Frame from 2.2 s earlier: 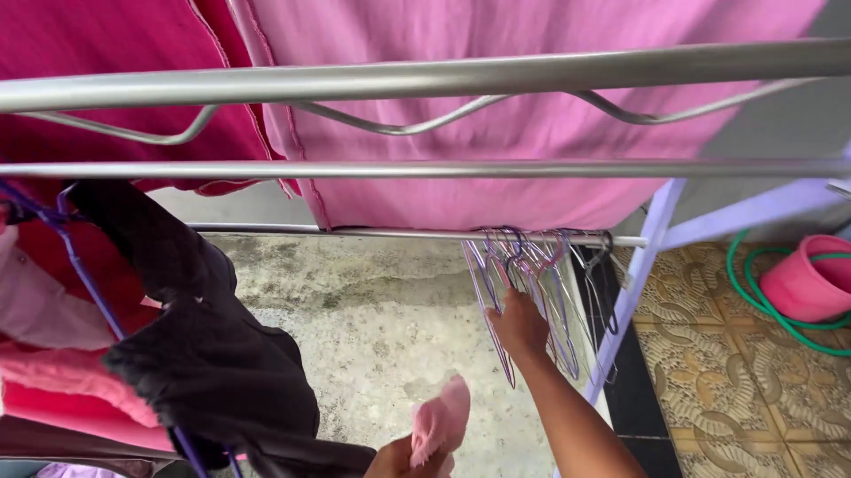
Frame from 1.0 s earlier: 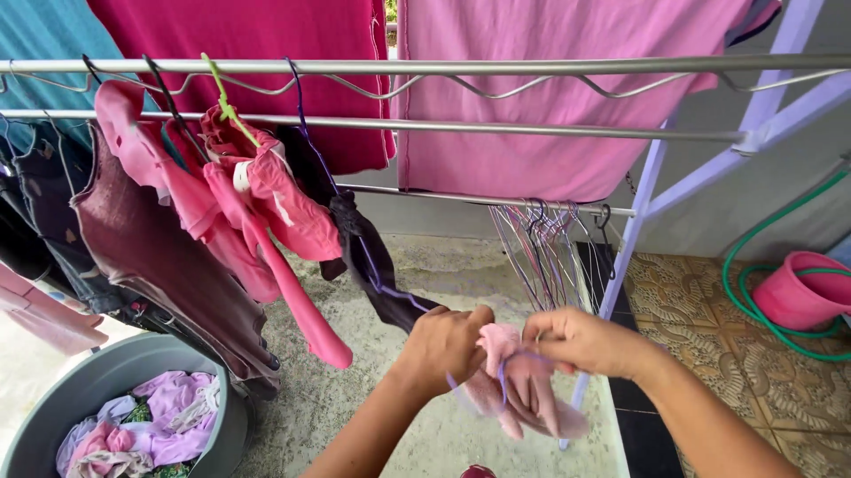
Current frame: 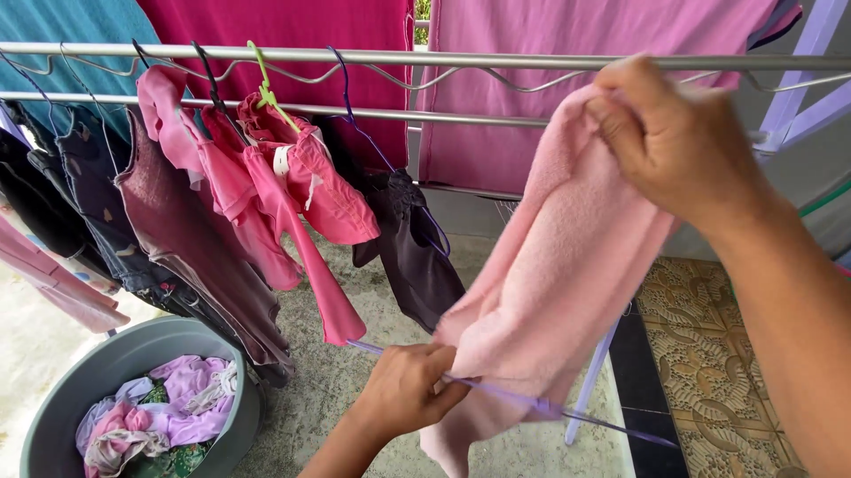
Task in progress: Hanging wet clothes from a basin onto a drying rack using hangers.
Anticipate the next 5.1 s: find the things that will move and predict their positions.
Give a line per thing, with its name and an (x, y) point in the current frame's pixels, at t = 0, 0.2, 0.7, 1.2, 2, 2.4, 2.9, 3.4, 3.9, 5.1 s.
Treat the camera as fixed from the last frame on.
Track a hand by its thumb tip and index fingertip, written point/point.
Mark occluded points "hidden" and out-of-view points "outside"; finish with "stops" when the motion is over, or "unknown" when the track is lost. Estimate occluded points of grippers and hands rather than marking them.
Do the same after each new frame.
pale pink cloth: (552, 279) (503, 368) (478, 350) (536, 302) (647, 238) (633, 251) (596, 238) (613, 252) (510, 232) hidden
light purple wire hanger: (525, 400) (521, 325) (478, 246) (518, 189) (619, 109) (607, 117) (595, 125) (682, 143) (503, 142) hidden
left hand: (465, 378)/(448, 373) (464, 342)/(427, 347) (433, 297)/(391, 295) (451, 210)/(434, 193) (504, 215)/(478, 187) (521, 209)/(504, 218) (503, 201)/(508, 211) (460, 136)/(432, 119) (615, 249)/(625, 234) (165, 446)/(164, 444)
right hand: (588, 120)/(587, 121) (621, 232)/(602, 226) (597, 328)/(577, 311) (619, 274)/(602, 290) (753, 203)/(738, 215) (736, 201)/(742, 214) (716, 206)/(707, 208) (776, 234)/(740, 246) (611, 213)/(618, 232) (198, 395)/(191, 394)

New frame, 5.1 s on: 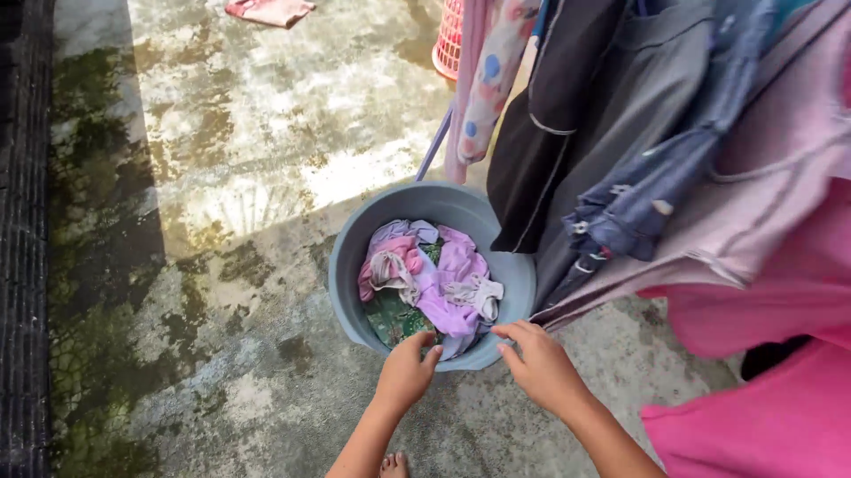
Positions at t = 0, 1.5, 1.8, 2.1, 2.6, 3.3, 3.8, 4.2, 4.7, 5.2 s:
lilac garment: (449, 281) outside outside outside outside outside outside outside hidden hidden
left hand: (440, 352)/(435, 339) (595, 426)/(607, 315) outside outside outside outside unknown

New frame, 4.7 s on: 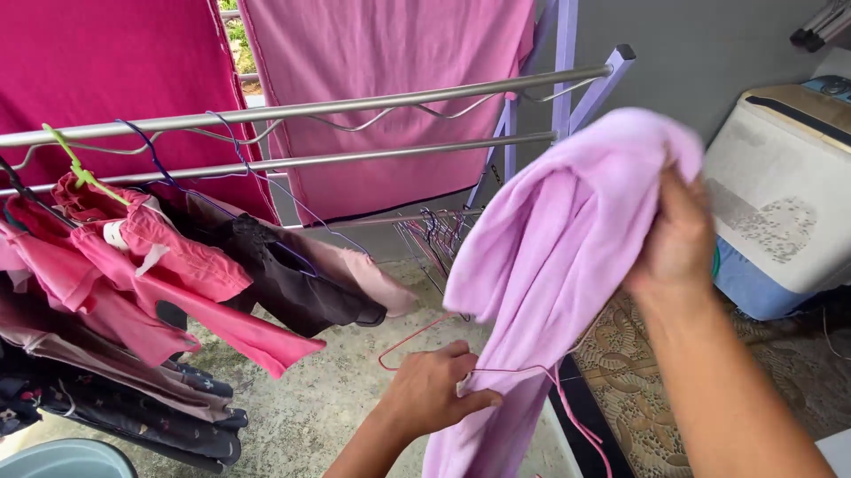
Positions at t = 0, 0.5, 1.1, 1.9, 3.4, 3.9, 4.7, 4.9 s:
lilac garment: (558, 266) (507, 231) (455, 403) (458, 378) (522, 301) (407, 294) (381, 296) (381, 296)
pink wire hanger: (545, 372) (570, 432) (461, 294) (445, 217) (481, 165) (313, 170) hidden hidden
left hand: (497, 396)/(460, 382) (477, 430)/(466, 427) (403, 316)/(381, 328) (337, 235)/(332, 219) (369, 251)/(342, 249) (301, 246)/(263, 211) outside outside
right hand: (658, 159)/(642, 138) (533, 48)/(534, 38) (546, 332)/(545, 371) (609, 309)/(595, 331) (623, 242)/(601, 235) (417, 224)/(406, 214) outside outside

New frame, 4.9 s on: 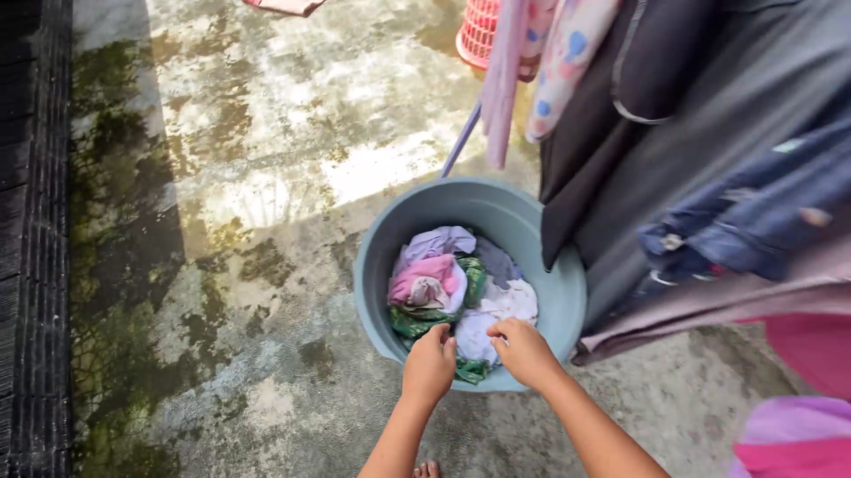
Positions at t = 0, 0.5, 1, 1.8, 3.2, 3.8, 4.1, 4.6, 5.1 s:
green floral shirt: (423, 319) (434, 327) (632, 244) hidden outside outside outside outside hidden
left hand: (453, 340)/(449, 329) (415, 334)/(417, 315) (471, 273)/(468, 257) outside outside outside outside outside unknown
right hand: (494, 341)/(488, 337) (454, 359)/(451, 349) (797, 211)/(802, 225) unknown

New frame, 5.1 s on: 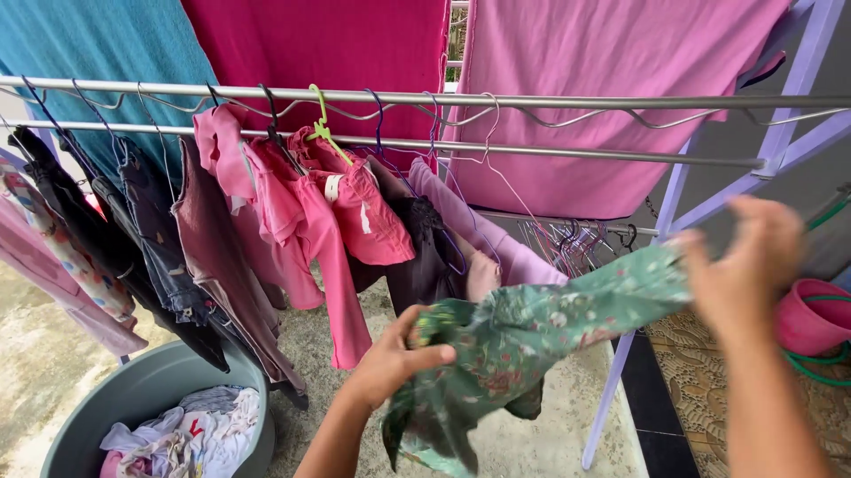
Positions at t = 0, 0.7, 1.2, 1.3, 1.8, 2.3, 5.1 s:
green floral shirt: (512, 345) (463, 407) (464, 378) (462, 386) (537, 403) (617, 369) (530, 375)
left hand: (454, 355)/(450, 323) (446, 379)/(447, 353) (464, 356)/(465, 349) (458, 335)/(466, 337) (526, 355)/(533, 356) (620, 346)/(625, 345) (527, 365)/(520, 366)
right hand: (667, 243)/(698, 211) (495, 345)/(486, 324) (510, 340)/(500, 323) (503, 349)/(497, 331) (568, 366)/(559, 343) (633, 337)/(626, 319) (608, 301)/(594, 288)

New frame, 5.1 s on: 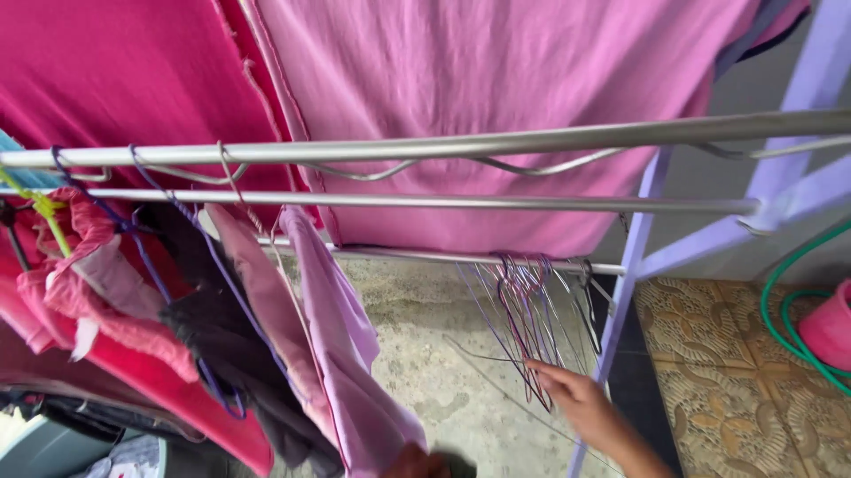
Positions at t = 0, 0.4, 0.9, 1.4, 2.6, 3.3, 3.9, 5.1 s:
green floral shirt: (455, 465) (484, 477) outside outside (648, 445) (676, 386) (431, 329) hidden
silver wire hanger: (512, 372) (634, 427) (659, 419) (677, 376) outside (749, 222) (347, 240) hidden
left hand: (445, 458)/(439, 454) (463, 381)/(455, 403) (647, 447)/(641, 386) (578, 342)/(577, 334) outside/(500, 466) (469, 446)/(445, 416) outside outside
right hand: (543, 383)/(530, 359) outside/(695, 471) (682, 436)/(649, 438) (627, 450)/(616, 415) outside (766, 280)/(798, 257) (412, 248)/(455, 196) outside

